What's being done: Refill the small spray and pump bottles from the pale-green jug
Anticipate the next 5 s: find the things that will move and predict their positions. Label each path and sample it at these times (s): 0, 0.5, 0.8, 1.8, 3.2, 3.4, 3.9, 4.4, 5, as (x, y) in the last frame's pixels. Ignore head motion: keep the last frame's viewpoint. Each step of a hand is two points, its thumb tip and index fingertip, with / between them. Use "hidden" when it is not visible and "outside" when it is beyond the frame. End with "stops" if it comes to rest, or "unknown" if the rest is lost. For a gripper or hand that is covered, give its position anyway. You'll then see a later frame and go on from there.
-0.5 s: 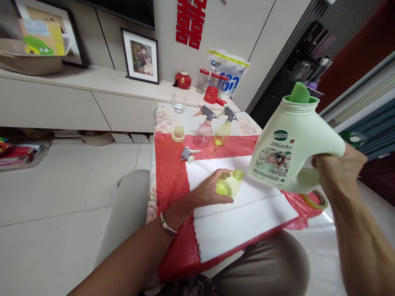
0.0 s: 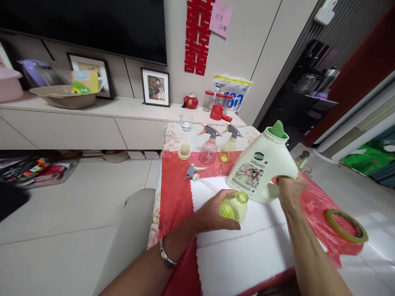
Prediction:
pale-green detergent jug: (262, 169) (266, 169) (283, 172) stops
round ribbed yellow spray bottle: (234, 208) (234, 210) (236, 211) (240, 212) stops
grey and green trigger spray head: (193, 173) (193, 173) (193, 173) (185, 160) hidden hidden hidden (272, 184) (249, 186)
left hand: (242, 233)/(237, 194) (232, 204)/(235, 194) (229, 195)/(232, 190) (193, 165)/(192, 159) (264, 215)/(254, 198) (240, 198)/(232, 185) (231, 196)/(229, 188) (234, 196)/(233, 190) (241, 201)/(239, 187)
right hand: (279, 174)/(279, 171) (272, 176)/(277, 168) (291, 189)/(292, 170) (336, 192)/(335, 177) unknown

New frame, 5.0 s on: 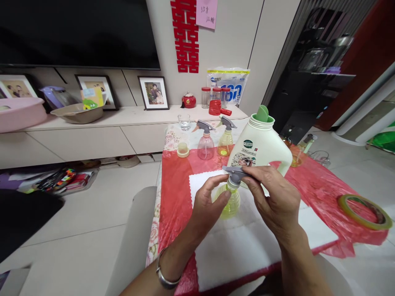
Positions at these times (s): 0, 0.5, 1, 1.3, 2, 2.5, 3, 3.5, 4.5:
grey and green trigger spray head: (235, 174) (231, 178) (238, 180) (239, 182) (238, 185) (236, 186) (234, 185) (230, 186) (227, 181)
right hand: (246, 178)/(243, 171) (242, 182)/(237, 173) (266, 174)/(252, 168) (242, 189)/(237, 185) (231, 192)/(230, 185) (229, 195)/(228, 184) (231, 194)/(230, 187) (233, 191)/(235, 194) (226, 198)/(228, 185)

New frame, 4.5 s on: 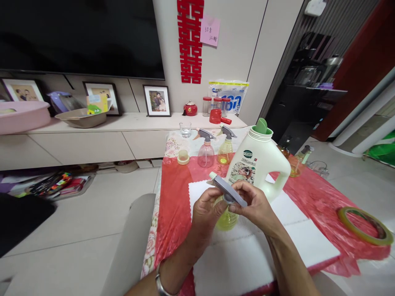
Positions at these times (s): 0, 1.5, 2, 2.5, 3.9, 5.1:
grey and green trigger spray head: (228, 191) (229, 189) (230, 188) (232, 189) (235, 195) (233, 196)
left hand: (226, 200)/(225, 193) (226, 202)/(225, 192) (225, 200)/(225, 191) (231, 208)/(227, 191) (230, 211)/(226, 189) (239, 224)/(232, 194)
right hand: (227, 208)/(228, 194) (228, 206)/(226, 194) (232, 204)/(223, 194) (229, 206)/(222, 186) (230, 204)/(226, 199) (233, 204)/(226, 196)

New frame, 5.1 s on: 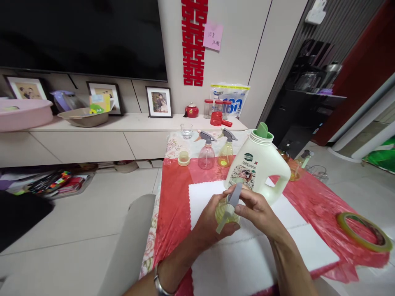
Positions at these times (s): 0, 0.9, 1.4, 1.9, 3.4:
round ribbed yellow spray bottle: (226, 214) (226, 212) (226, 212) (225, 212) (292, 224)
grey and green trigger spray head: (233, 199) (230, 193) (229, 193) (229, 192) (341, 196)
left hand: (239, 227)/(232, 196) (237, 222)/(232, 198) (236, 221)/(229, 196) (238, 222)/(228, 195) (227, 210)/(226, 196)
right hand: (233, 206)/(226, 199) (229, 207)/(228, 198) (227, 206)/(229, 196) (228, 204)/(229, 193) (324, 202)/(327, 205)

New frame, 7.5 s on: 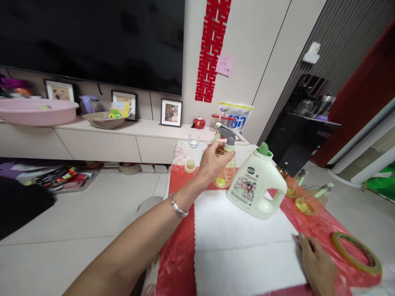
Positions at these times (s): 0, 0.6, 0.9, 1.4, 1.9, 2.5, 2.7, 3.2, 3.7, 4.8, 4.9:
pale yellow spray bottle: (225, 170) (224, 201) (226, 205) (223, 205) (224, 206) (226, 203) (225, 204) (226, 204) (226, 204) (219, 199) (220, 198)
grey and green trigger spray head: (226, 135) (229, 184) (231, 185) (231, 185) (229, 187) (233, 188) (233, 190) (233, 189) (258, 175) (232, 236) (232, 235)
left hand: (233, 153)/(229, 149) (230, 205)/(225, 192) (232, 213)/(224, 192) (231, 209)/(225, 193) (230, 210)/(226, 193) (232, 212)/(224, 194) (231, 213)/(224, 194) (232, 213)/(225, 195) (231, 214)/(224, 194) (225, 206)/(217, 189) (225, 206)/(217, 190)

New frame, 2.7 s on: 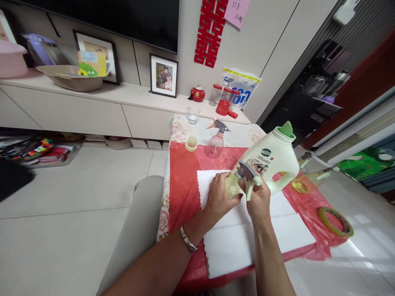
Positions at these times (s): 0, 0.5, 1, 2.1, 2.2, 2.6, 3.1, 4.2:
pale-green detergent jug: (272, 160) (272, 160) (272, 160) (272, 160) (272, 160) (267, 163) (268, 163) (310, 192)
pale yellow spray bottle: (233, 185) (233, 185) (233, 185) (227, 180) stops
grey and green trigger spray head: (246, 173) (247, 172) (297, 162) (239, 214) stops
left hand: (238, 193)/(232, 176) (239, 194)/(233, 176) (238, 195)/(232, 176) (232, 187)/(225, 171) (232, 187)/(224, 171) (232, 187)/(225, 171) stops
right hand: (239, 181)/(247, 165) (237, 179)/(250, 161) (277, 163)/(280, 151) (255, 211)/(250, 203) (262, 206)/(260, 199) (276, 186)/(279, 180) (272, 175)/(272, 176) (337, 188)/(340, 183)

